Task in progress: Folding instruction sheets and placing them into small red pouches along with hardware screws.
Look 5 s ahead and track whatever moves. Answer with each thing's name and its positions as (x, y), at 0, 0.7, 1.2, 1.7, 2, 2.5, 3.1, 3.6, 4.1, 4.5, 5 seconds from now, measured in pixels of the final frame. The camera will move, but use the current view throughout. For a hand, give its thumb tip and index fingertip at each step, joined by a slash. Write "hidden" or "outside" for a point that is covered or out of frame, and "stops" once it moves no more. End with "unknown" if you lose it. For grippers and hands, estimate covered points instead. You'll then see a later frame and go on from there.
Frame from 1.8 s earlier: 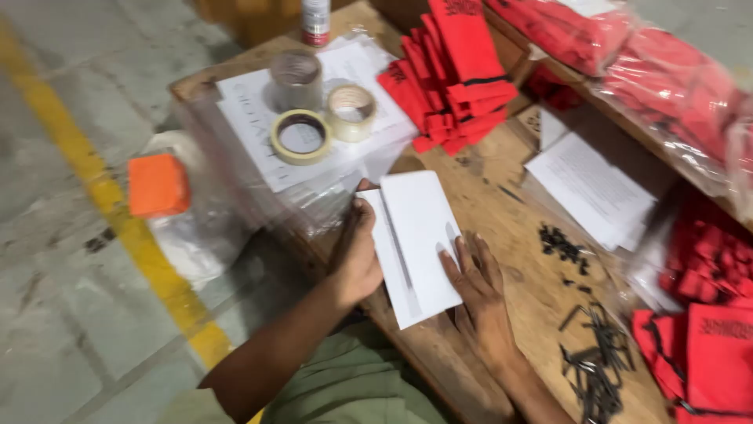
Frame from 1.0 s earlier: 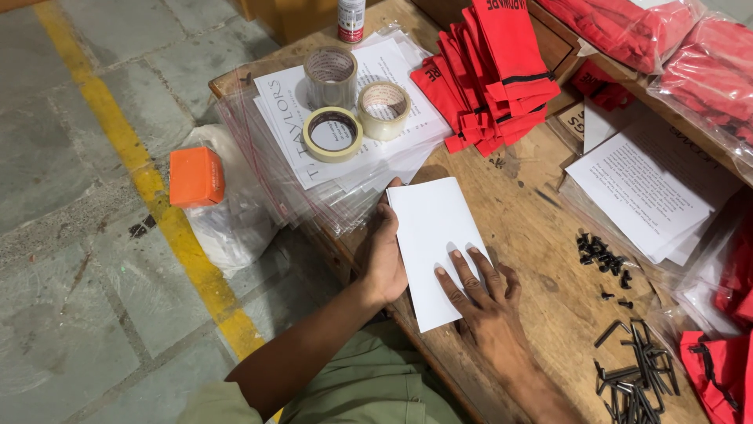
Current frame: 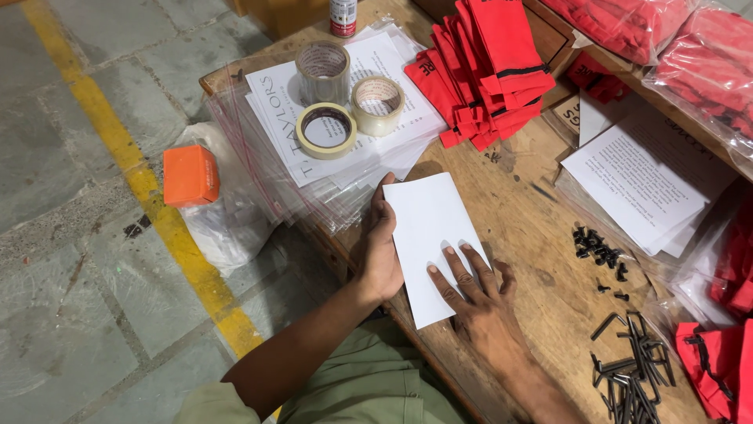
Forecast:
white instruction sheet: (432, 247) (434, 248) (429, 260) (430, 269) (432, 260) (437, 264) (435, 265) (471, 219) (468, 225) (455, 227) (456, 231)
left hand: (382, 201)/(394, 177) (400, 215)/(390, 178) (404, 223)/(381, 173) (413, 262)/(430, 231) (412, 257)/(428, 226) (415, 261)/(436, 234) (412, 264)/(436, 238) (413, 270)/(433, 237) (444, 291)/(443, 278) (437, 284)/(439, 274) (435, 285)/(438, 275)
right hand: (454, 309)/(431, 270) (459, 304)/(455, 251) (442, 243)/(453, 208) (445, 236)/(453, 193) (467, 297)/(475, 254) (481, 239)/(487, 231) (464, 231)/(471, 233) (497, 219)/(500, 212) (517, 254)/(520, 221) (471, 286)/(454, 250) (469, 288)/(446, 253)

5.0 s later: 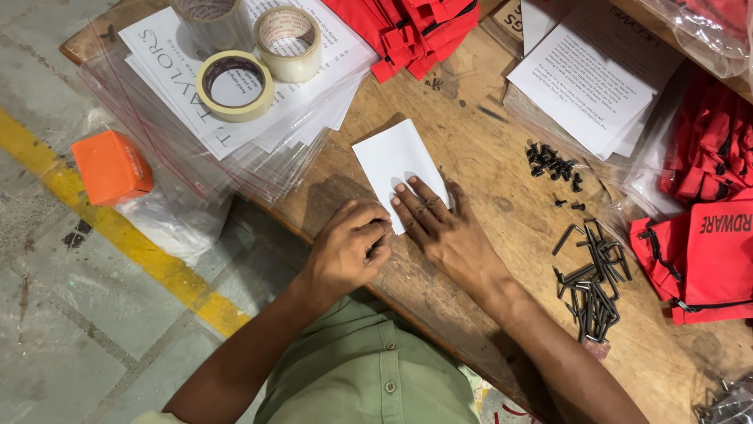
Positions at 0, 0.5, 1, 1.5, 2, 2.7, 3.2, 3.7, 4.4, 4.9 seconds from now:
white instruction sheet: (400, 174) (398, 176) (397, 174) (401, 169) (414, 170) (409, 177) (411, 184) (415, 181) (428, 206) (422, 183)
red HARDWARE zip pouch: (720, 259) (720, 259) (720, 259) (720, 259) (720, 259) (720, 259) (720, 259) (720, 259) (720, 259) outside
left hand: (386, 237)/(387, 227) (385, 239)/(385, 230) (384, 239)/(384, 231) (411, 234)/(396, 230) (415, 238)/(459, 196) (418, 183)/(439, 162) (419, 163)/(416, 119) (415, 170)/(418, 136) (405, 167)/(417, 157) (386, 150)/(389, 142)
right hand: (427, 231)/(395, 200) (424, 230)/(392, 201) (423, 232)/(390, 203) (441, 215)/(447, 167) (460, 234)/(459, 212) (464, 226)/(468, 206) (462, 223)/(463, 210) (439, 207)/(458, 206) (593, 192)/(645, 165) outside

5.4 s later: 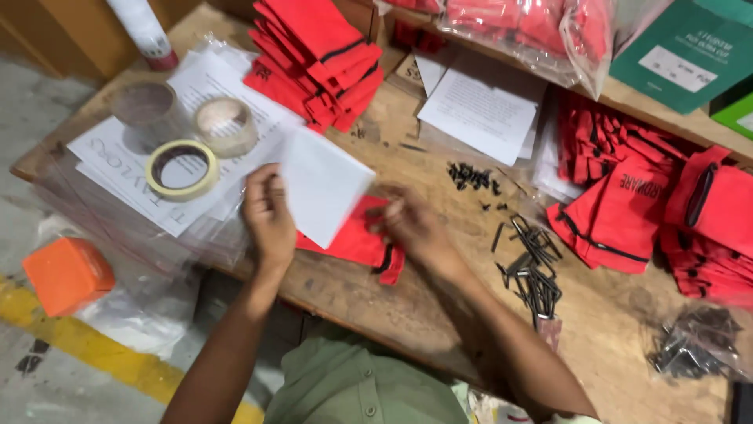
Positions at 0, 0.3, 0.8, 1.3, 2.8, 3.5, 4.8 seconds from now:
white instruction sheet: (322, 185) (387, 234) (447, 206) (453, 222) (419, 254) (424, 270) hidden
red HARDWARE zip pouch: (353, 237) (398, 274) (352, 225) (353, 222) (363, 219) (376, 228) (377, 234)
left hand: (277, 181)/(278, 171) (360, 216)/(356, 186) (402, 244)/(381, 232) (391, 231)/(378, 233) (406, 209)/(401, 205) (420, 244)/(424, 230) (427, 255)/(430, 241)
right hand: (388, 203)/(377, 192) (422, 227)/(424, 204) (477, 220)/(472, 209) (476, 241)/(474, 228) (439, 261)/(430, 246) (429, 259)/(427, 244) (423, 263)/(431, 263)

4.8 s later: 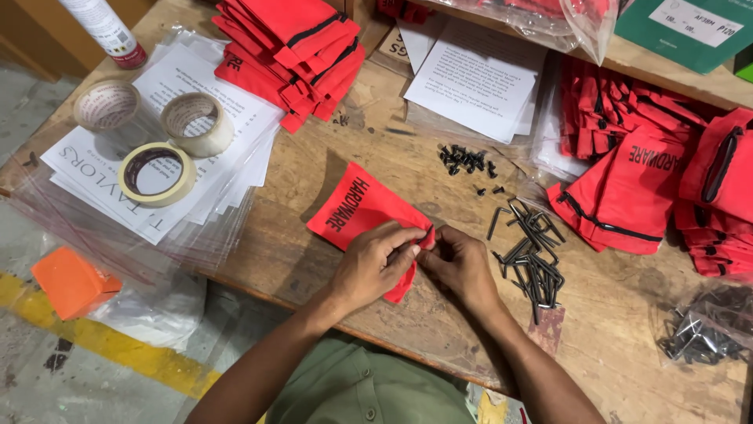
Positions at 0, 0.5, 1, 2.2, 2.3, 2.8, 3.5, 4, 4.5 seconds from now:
red HARDWARE zip pouch: (367, 224) (369, 233) (350, 217) (339, 210) (341, 209) (340, 224) stops
left hand: (416, 247)/(419, 232) (407, 267)/(402, 220) (393, 253)/(388, 216) (363, 230)/(359, 224) (368, 232)/(364, 228) (406, 242)/(399, 241) (409, 174)/(453, 196) stops
right hand: (418, 252)/(427, 252) (427, 254)/(431, 225) (498, 226)/(505, 225) (384, 275)/(380, 240) (394, 277)/(380, 237) (490, 195)/(491, 181) (495, 199)/(497, 193) (495, 187)/(497, 172) (467, 207)/(462, 185)

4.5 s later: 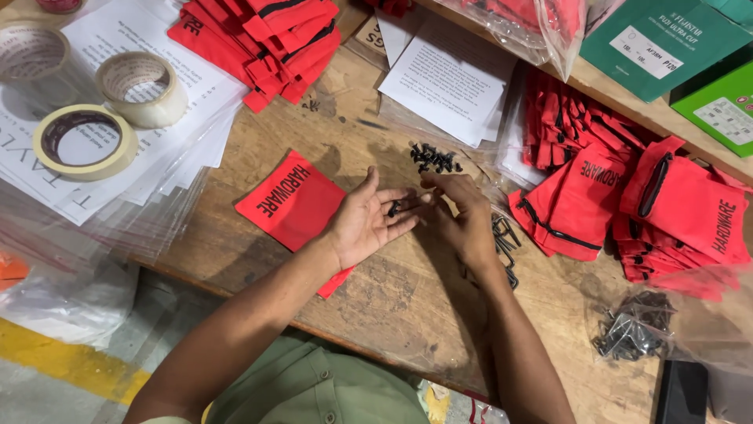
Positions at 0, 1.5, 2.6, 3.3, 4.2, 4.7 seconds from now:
right hand: (428, 203)/(424, 181) (417, 192)/(411, 175) (464, 178)/(460, 170) (436, 177)/(428, 167) (451, 175)/(454, 163) (454, 176)/(456, 171)

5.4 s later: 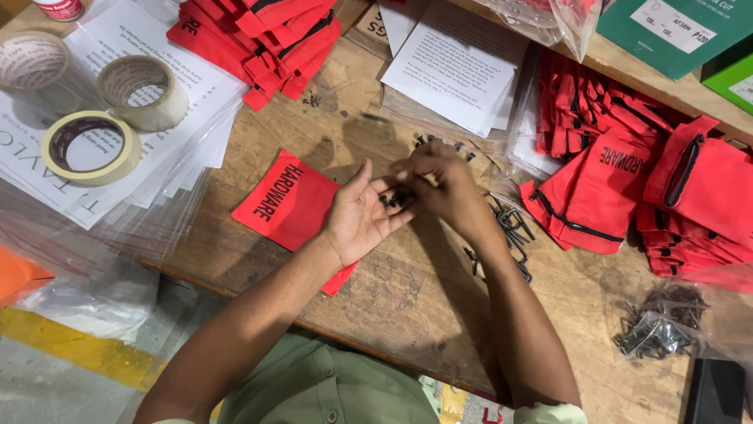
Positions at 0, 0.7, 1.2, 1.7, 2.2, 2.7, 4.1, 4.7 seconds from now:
red HARDWARE zip pouch: (294, 210) (294, 210) (294, 210) (303, 216) (311, 212) (335, 209) (325, 222) (319, 224)
handful of small black screws: (397, 199) (397, 199) (403, 211) (409, 223) (367, 237) (343, 227) hidden hidden
left hand: (364, 160)/(407, 177) (364, 159)/(413, 177) (389, 165)/(417, 182) (358, 239)/(341, 203) (351, 237)/(345, 230) (320, 230)/(320, 217) (287, 256)/(316, 233) (301, 290)/(300, 288)
right hand: (405, 184)/(395, 174) (435, 177)/(419, 160) (424, 171)/(390, 168) (444, 199)/(402, 200) (404, 206)/(359, 216) (416, 188)/(333, 198) (308, 302)/(305, 287) (335, 269)/(334, 274)

